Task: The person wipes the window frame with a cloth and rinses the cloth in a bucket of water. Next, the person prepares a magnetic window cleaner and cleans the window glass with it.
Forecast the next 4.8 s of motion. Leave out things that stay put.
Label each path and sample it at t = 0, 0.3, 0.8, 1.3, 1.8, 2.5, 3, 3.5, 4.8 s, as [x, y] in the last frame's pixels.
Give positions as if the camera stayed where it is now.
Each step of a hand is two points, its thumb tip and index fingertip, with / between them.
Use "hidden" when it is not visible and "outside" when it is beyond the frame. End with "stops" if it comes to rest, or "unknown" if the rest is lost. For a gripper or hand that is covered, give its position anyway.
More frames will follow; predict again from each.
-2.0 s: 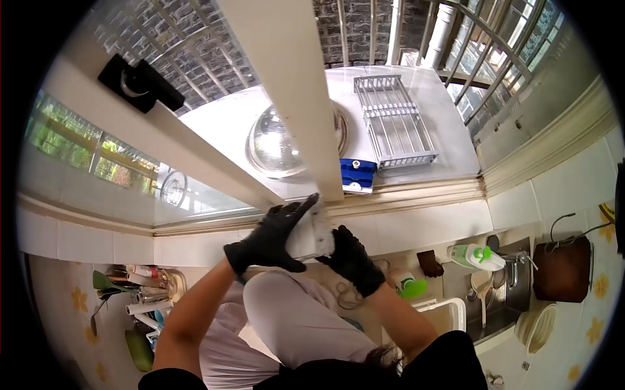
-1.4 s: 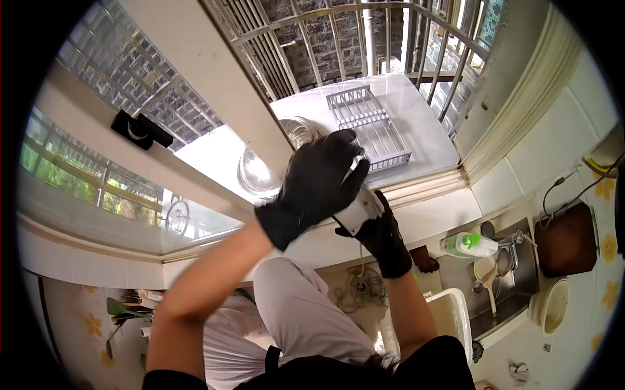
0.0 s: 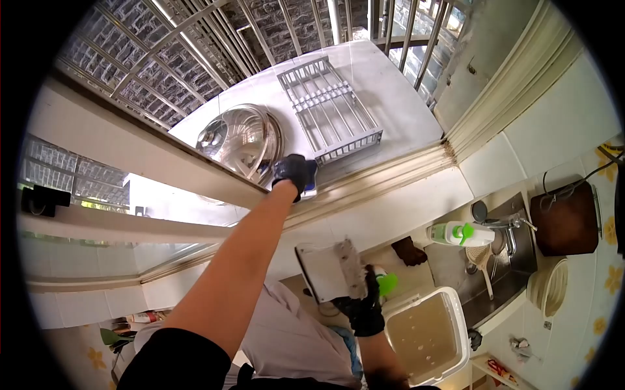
blue magnetic window cleaner half with pole socket: [309, 181] [314, 170] [240, 267] [195, 256] [209, 237] [182, 244] [176, 213] [184, 202] [129, 163]
magnetic window cleaner half with white pad: [331, 270] [380, 257] [330, 149] [166, 117] [198, 113] [185, 161] [180, 158] [151, 176] [184, 77]
left hand: [306, 169]/[302, 167] [306, 172]/[306, 165] [218, 274]/[220, 262] [173, 269]/[159, 234] [197, 245]/[180, 225] [168, 268]/[168, 258] [158, 236]/[164, 233] [165, 223]/[171, 220] [98, 224]/[111, 206]
right hand: [328, 289]/[344, 261] [364, 272]/[390, 248] [328, 174]/[336, 142] [184, 112]/[184, 100] [228, 105]/[217, 85] [185, 104]/[182, 121] [178, 136]/[174, 139] [162, 137]/[147, 152] outside

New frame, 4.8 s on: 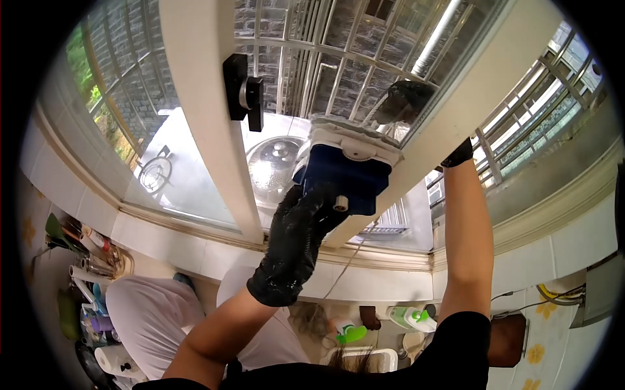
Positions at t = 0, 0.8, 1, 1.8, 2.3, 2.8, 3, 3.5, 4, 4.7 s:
blue magnetic window cleaner half with pole socket: [346, 174] [342, 174] [332, 172] [317, 165] [323, 168] [332, 171] [338, 171] [337, 176] [344, 181] [342, 175]
magnetic window cleaner half with white pad: [357, 131] [355, 133] [347, 130] [326, 126] [335, 129] [344, 132] [351, 132] stops
left hand: [316, 191]/[327, 189] [315, 196]/[321, 204] [309, 199]/[318, 204] [301, 196]/[311, 208] [306, 199]/[313, 210] [308, 202]/[319, 203] [307, 200]/[320, 201] [304, 199]/[321, 202] [319, 194]/[335, 201] [320, 191]/[333, 193]
right hand: [449, 103]/[430, 96] [349, 200]/[327, 207] [341, 198]/[327, 203] [325, 196]/[309, 202] [335, 200]/[320, 200] [339, 196]/[322, 195] [334, 200]/[320, 196] [336, 199]/[322, 200] [434, 139]/[424, 126] [410, 124]/[384, 118]

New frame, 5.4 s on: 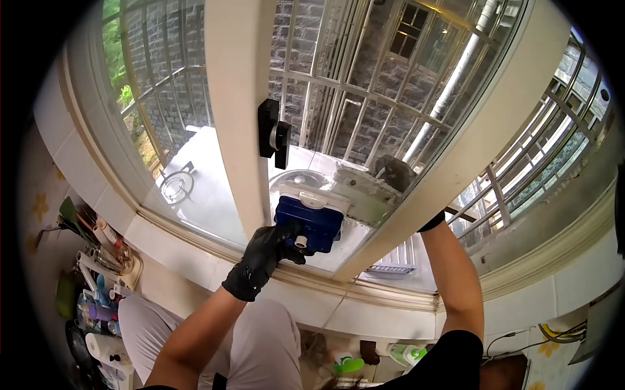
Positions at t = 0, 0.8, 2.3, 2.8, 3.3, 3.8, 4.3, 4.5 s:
blue magnetic window cleaner half with pole socket: [310, 218] [341, 222] [484, 262] [486, 291] [489, 290] [488, 291] [472, 282] [436, 284]
magnetic window cleaner half with white pad: [363, 193] [357, 185] [467, 346] [495, 373] [496, 371] [496, 371] [446, 347] [439, 347]
left hand: [286, 225]/[300, 229] [323, 227]/[333, 237] [469, 277]/[475, 275] [475, 306]/[482, 302] [477, 305]/[486, 304] [474, 306]/[484, 303] [456, 296]/[466, 293] [420, 308]/[431, 297]
right hand: [408, 167]/[390, 162] [407, 174]/[390, 167] [459, 303]/[465, 293] [484, 321]/[483, 313] [488, 321]/[486, 311] [489, 321]/[486, 310] [451, 318]/[456, 311] [443, 325]/[450, 324]

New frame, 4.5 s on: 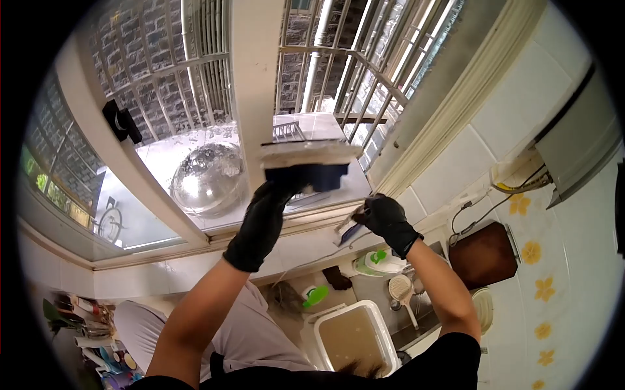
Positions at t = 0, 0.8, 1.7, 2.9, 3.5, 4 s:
blue magnetic window cleaner half with pole socket: [307, 167] [200, 183] [221, 177] [295, 165] stops
magnetic window cleaner half with white pad: [351, 229] [223, 125] [216, 148] [295, 138] stops
thin safety cord: [283, 295] [283, 295] [283, 295] [306, 255] [322, 271] [350, 210]
sliding window sash with cream frame: [171, 73] [171, 73] [171, 73] [222, 104] [247, 130] [234, 88]
left hand: [286, 191]/[298, 177] [167, 189]/[177, 186] [179, 187]/[196, 187] [308, 122]/[320, 94] [332, 119]/[353, 97] [353, 198]/[357, 191]
right hand: [362, 212]/[371, 209] [249, 84]/[239, 80] [270, 112]/[261, 114] [362, 57]/[355, 52] [322, 245]/[330, 245] [370, 186]/[366, 190]

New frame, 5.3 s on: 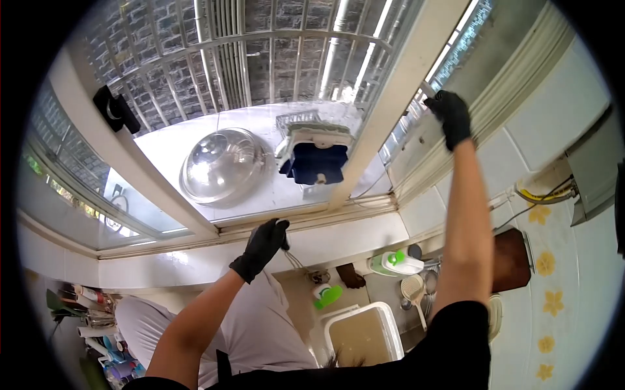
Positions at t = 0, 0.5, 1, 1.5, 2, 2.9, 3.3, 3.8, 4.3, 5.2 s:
blue magnetic window cleaner half with pole socket: [315, 159] [314, 152] [337, 112] [338, 117] [338, 117] [335, 117] [331, 116] [331, 116] [332, 119] [337, 124]
magnetic window cleaner half with white pad: [316, 129] [314, 125] [335, 75] [335, 76] [335, 76] [321, 87] [321, 88] [321, 93] [323, 100] [327, 105]
thin safety cord: [293, 259] [299, 280] [271, 261] [306, 243] [312, 253] stops
left hand: [285, 228]/[286, 232] [256, 225]/[254, 234] [270, 218]/[267, 229] [292, 251]/[294, 249] [306, 165]/[312, 161] [303, 125]/[322, 137] [311, 125]/[324, 137] [303, 131]/[319, 134] [289, 147]/[311, 143] [293, 151]/[313, 147]
right hand: [434, 88]/[434, 97] [325, 165]/[309, 162] [370, 141]/[340, 143] [337, 210]/[331, 211] [415, 117]/[404, 124] [347, 128]/[332, 140] [339, 128]/[324, 134] [354, 122]/[329, 131] [342, 133]/[329, 143] [344, 117]/[325, 132]

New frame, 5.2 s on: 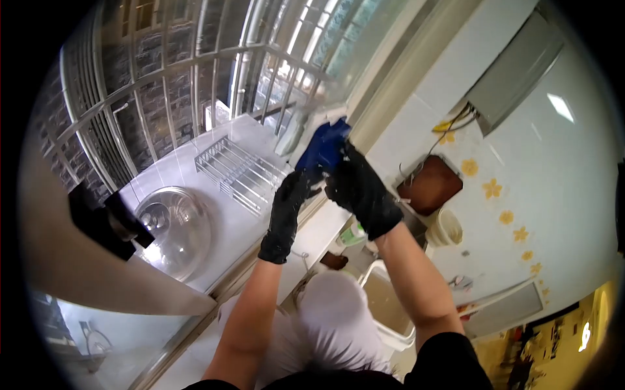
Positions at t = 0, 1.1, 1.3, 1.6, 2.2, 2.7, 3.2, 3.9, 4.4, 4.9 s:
blue magnetic window cleaner half with pole socket: [324, 144] [313, 138] stops
magnetic window cleaner half with white pad: [298, 130] [290, 88] stops
thin safety cord: [303, 261] [300, 237] [304, 234] [301, 230] [321, 211] [338, 216] [366, 199] [317, 237] [306, 236] [320, 237]
left hand: [303, 181]/[311, 171] [312, 257]/[308, 253] [307, 259]/[306, 254] [317, 244]/[311, 245] [314, 217]/[320, 222] [334, 212]/[340, 212] [347, 241]/[350, 251] [310, 284]/[313, 285] [314, 242]/[320, 245] [328, 266]/[332, 270]
right hand: [346, 139]/[336, 156] [333, 186]/[336, 180] [313, 206]/[316, 203] [306, 200]/[304, 199] [315, 124]/[310, 119] [347, 198]/[340, 197] [387, 114]/[379, 118] [324, 80]/[329, 82] [311, 184]/[322, 193] [309, 147]/[310, 151]

